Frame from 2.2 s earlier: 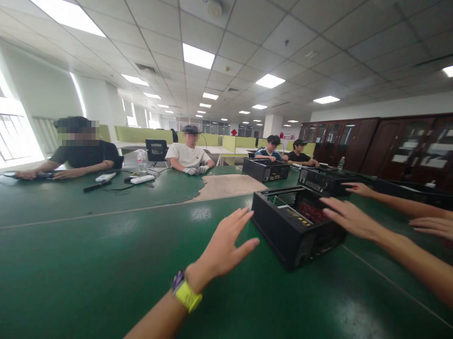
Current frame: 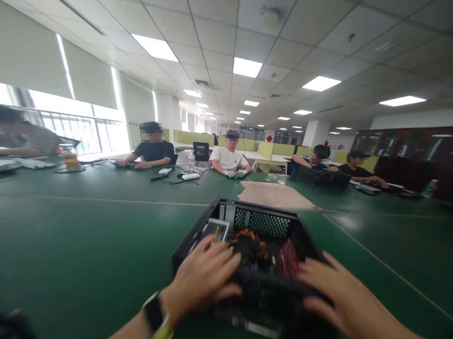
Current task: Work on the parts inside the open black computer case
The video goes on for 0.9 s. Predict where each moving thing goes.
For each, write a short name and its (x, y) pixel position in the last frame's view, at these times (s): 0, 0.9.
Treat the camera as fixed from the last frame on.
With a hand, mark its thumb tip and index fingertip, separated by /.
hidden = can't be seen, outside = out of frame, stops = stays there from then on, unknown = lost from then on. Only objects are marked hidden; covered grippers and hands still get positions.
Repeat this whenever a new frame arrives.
open black computer case with red card: (248, 268) (245, 173)
left hand: (240, 298)/(243, 268) (248, 325)/(241, 327)
right hand: (307, 296)/(293, 279) (320, 316)/(313, 311)

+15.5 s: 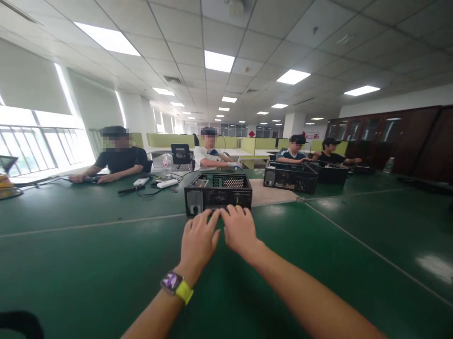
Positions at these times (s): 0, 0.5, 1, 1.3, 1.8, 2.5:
open black computer case with red card: (218, 193) (214, 182) stops
right hand: (231, 227)/(226, 217) outside outside outside outside outside

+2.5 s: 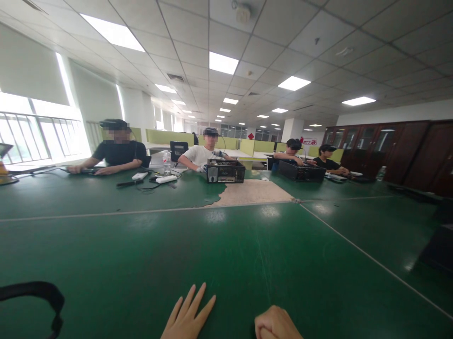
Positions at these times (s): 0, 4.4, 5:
open black computer case with mesh panel: (437, 250) (233, 229) (217, 174)
right hand: (264, 334)/outside (261, 255)/(262, 236) (241, 337)/outside

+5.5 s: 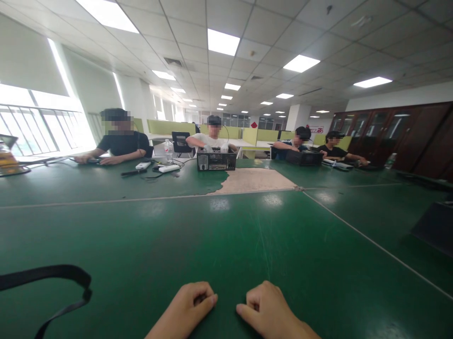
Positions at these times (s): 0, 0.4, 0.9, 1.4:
left hand: (218, 296)/(212, 311) (220, 296)/(214, 310) (218, 299)/(215, 311) (230, 321)/(226, 286)
right hand: (241, 308)/(255, 320) (242, 311)/(257, 323) (256, 284)/(256, 288) (257, 289)/(250, 276)

